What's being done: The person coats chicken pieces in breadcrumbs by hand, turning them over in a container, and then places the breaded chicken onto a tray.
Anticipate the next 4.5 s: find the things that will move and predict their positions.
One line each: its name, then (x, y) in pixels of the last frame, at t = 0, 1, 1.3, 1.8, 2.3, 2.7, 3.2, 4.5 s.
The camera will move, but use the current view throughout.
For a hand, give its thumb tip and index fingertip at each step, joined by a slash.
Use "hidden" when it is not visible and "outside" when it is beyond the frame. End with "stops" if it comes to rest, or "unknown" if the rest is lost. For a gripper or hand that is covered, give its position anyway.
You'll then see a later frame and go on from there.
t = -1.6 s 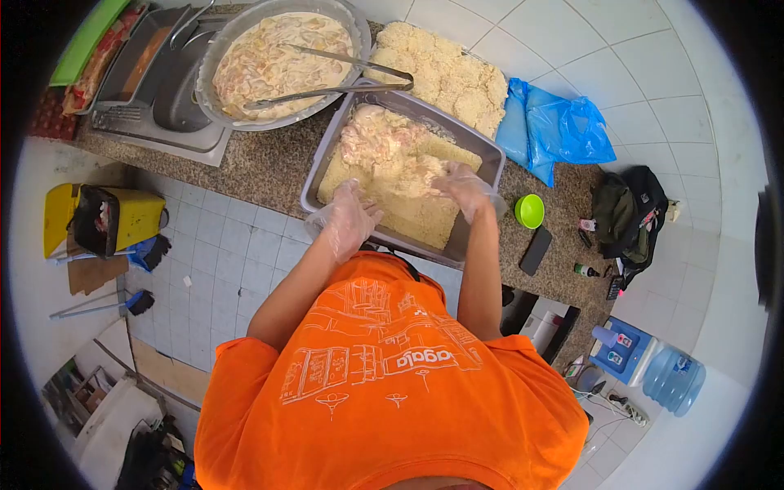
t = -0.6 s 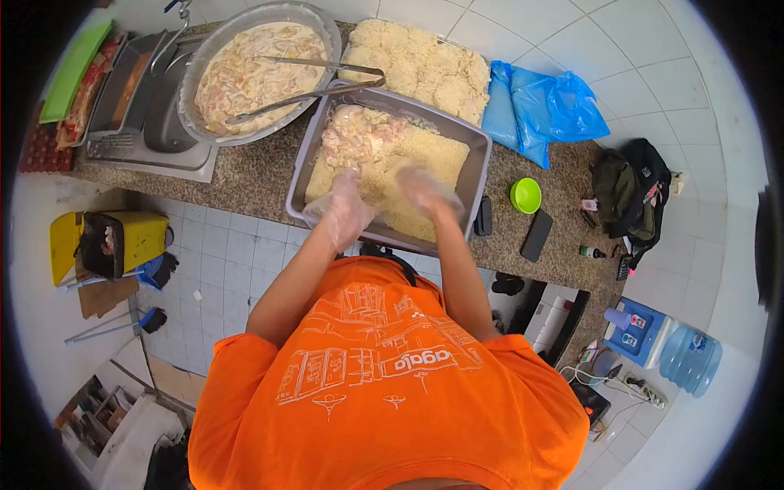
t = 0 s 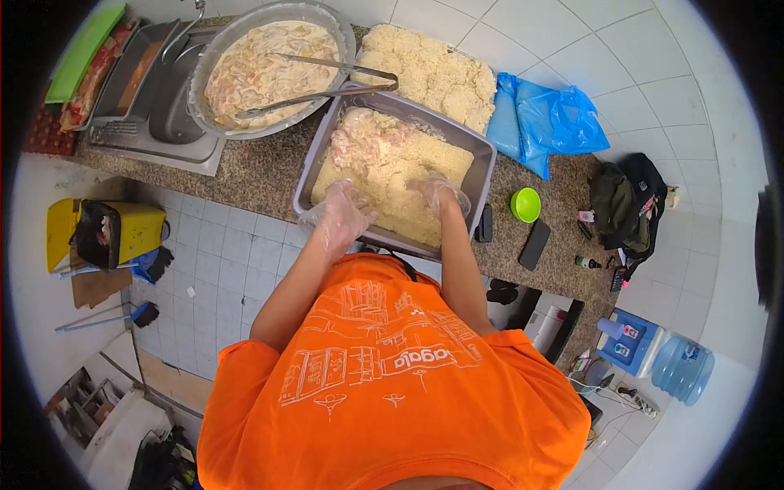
breaded chicken piece: (407, 186) (419, 183) (407, 182) (416, 184) (432, 175) (494, 104) (476, 109) (476, 108)
left hand: (347, 176)/(358, 188) (397, 164)/(410, 170) (357, 183)/(369, 189) (355, 180)/(368, 187) (353, 179)/(371, 185) (349, 179)/(366, 181) (352, 181)/(368, 183) (328, 173)/(335, 180)
right hand: (408, 184)/(418, 181) (450, 175)/(449, 175) (419, 175)/(424, 178) (431, 183)/(436, 181) (442, 167)/(453, 156) (515, 95)/(505, 88) (483, 94)/(478, 94) (394, 174)/(409, 164)

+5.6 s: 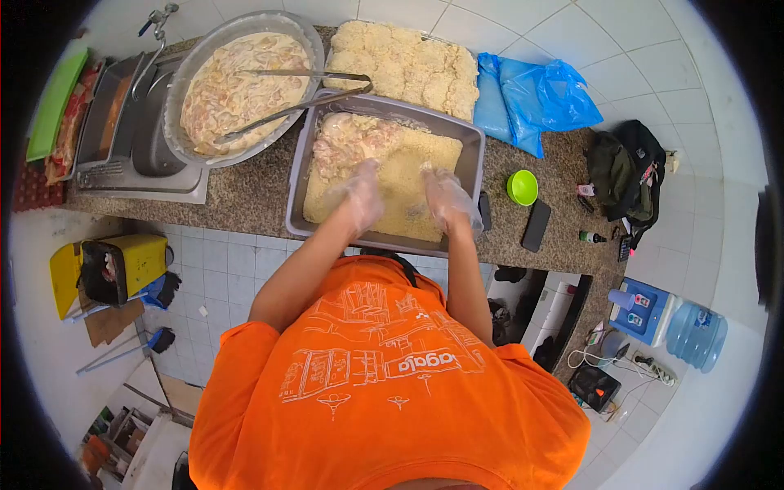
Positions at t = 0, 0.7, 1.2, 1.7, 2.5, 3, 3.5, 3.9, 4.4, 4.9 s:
breaded chicken piece: (402, 179) (392, 179) (405, 168) (399, 180) (394, 185) (406, 181) (412, 181) (440, 89) (374, 35) (354, 36)
left hand: (380, 155)/(404, 160) (327, 183)/(337, 192) (328, 183)/(333, 193) (376, 182)/(392, 186) (318, 191)/(335, 192) (321, 193)/(337, 194) (318, 194)/(337, 194) (313, 193)/(334, 193) stops
right hand: (427, 166)/(429, 171) (404, 189)/(409, 174) (415, 137)/(419, 138) (417, 200)/(421, 197) (411, 167)/(411, 170) (417, 163)/(410, 166) (422, 187)/(424, 164) (454, 78)/(447, 66) (383, 21)/(376, 18) (359, 20)/(360, 17)

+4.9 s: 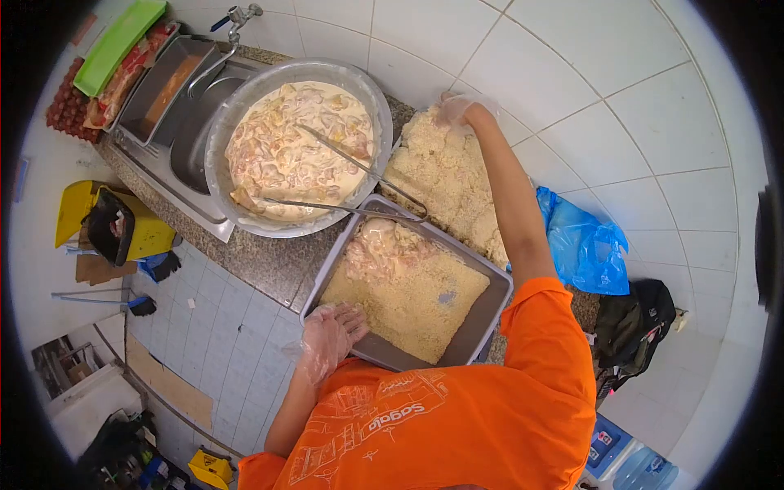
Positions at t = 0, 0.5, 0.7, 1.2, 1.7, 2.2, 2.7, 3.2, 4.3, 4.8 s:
breaded chicken piece: hidden hidden hidden (427, 253) (421, 273) (439, 287) (439, 287) (439, 287) (439, 287) (452, 287)
left hand: (330, 304)/(352, 301) (332, 302)/(353, 300) (327, 304)/(348, 302) (338, 302)/(358, 302) (339, 301)/(358, 301) (367, 298)/(379, 295) (378, 305)/(394, 308) (110, 261)/(110, 243) (410, 303)/(420, 309) (400, 282)/(409, 281)
right hand: (439, 114)/(441, 109) (416, 123)/(424, 117) (458, 175)/(462, 153) (435, 262)/(438, 253) (428, 293)/(437, 289) (447, 305)/(455, 301) (393, 329)/(398, 317) (423, 326)/(425, 320) (413, 302)/(415, 303) (452, 287)/(456, 285)

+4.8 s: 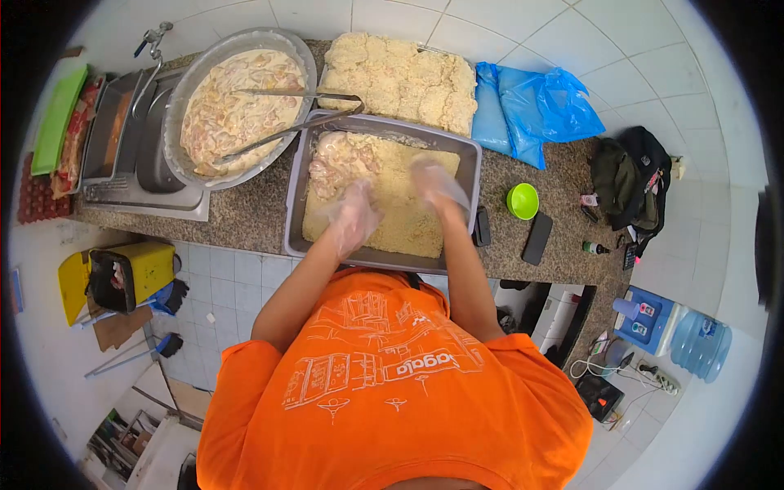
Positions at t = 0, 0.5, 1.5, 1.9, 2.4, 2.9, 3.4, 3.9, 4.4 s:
breaded chicken piece: (423, 173) (412, 183) (379, 190) (384, 205) (397, 205) (395, 213) (385, 193) (389, 195) (404, 181)
left hand: (362, 174)/(375, 176) (331, 206)/(350, 209) (317, 211)/(336, 211) (313, 212)/(331, 212) (351, 198)/(357, 199) (352, 199)/(372, 195) (313, 212)/(326, 214) (317, 207)/(324, 209) (394, 201)/(406, 209)
right hand: (419, 166)/(424, 167) (404, 182)/(412, 172) (391, 198)/(389, 182) (394, 195)/(395, 187) (420, 202)/(432, 200) (418, 209)/(421, 211) (403, 195)/(400, 187) (398, 202)/(410, 191) (409, 218)/(408, 220)

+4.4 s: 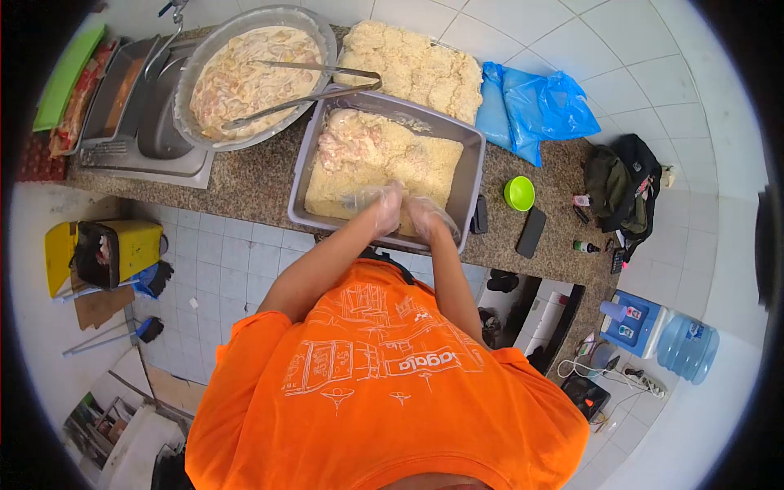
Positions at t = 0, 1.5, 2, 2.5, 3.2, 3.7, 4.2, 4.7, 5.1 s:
breaded chicken piece: (410, 163) (410, 163) (412, 172) (409, 167) (418, 166) (431, 71) (402, 39) (391, 39) (392, 44)
left hand: (401, 178)/(411, 188) (366, 164)/(366, 173) (400, 143)/(419, 152) (340, 178)/(352, 184) (334, 177)/(352, 182) (326, 180)/(345, 181) (323, 179)/(342, 177) (318, 179)/(338, 178) (314, 176)/(328, 180)
right hand: (411, 199)/(409, 203) (430, 176)/(434, 173) (427, 181)/(429, 181) (416, 157)/(417, 158) (430, 164)/(431, 150) (443, 59)/(439, 56) (399, 27)/(395, 27) (384, 38)/(388, 30) (387, 173)/(392, 159)

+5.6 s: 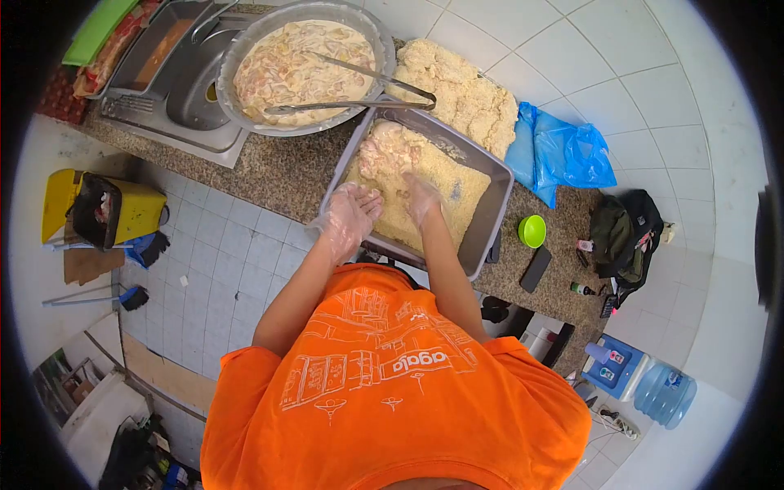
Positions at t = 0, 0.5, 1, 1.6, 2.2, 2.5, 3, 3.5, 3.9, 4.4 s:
breaded chicken piece: (393, 179) (409, 180) (431, 199) (443, 194) (427, 200) (429, 199) (441, 195) (440, 194) (445, 204) (440, 199)
left hand: (351, 181)/(370, 185) (351, 181)/(370, 185) (348, 178)/(363, 184) (420, 195)/(432, 206) (402, 181)/(413, 188) (381, 184)/(382, 197) (378, 185)/(379, 199) (420, 190)/(437, 204) (433, 188)/(452, 200) (417, 180)/(430, 188)
right hand: (406, 173)/(404, 175) (408, 181)/(414, 178) (448, 204)/(448, 190) (429, 218)/(432, 221) (414, 198)/(414, 201) (446, 168)/(450, 173) (441, 197)/(451, 192) (449, 203)/(451, 205) (447, 214)/(459, 219) (451, 184)/(450, 191)

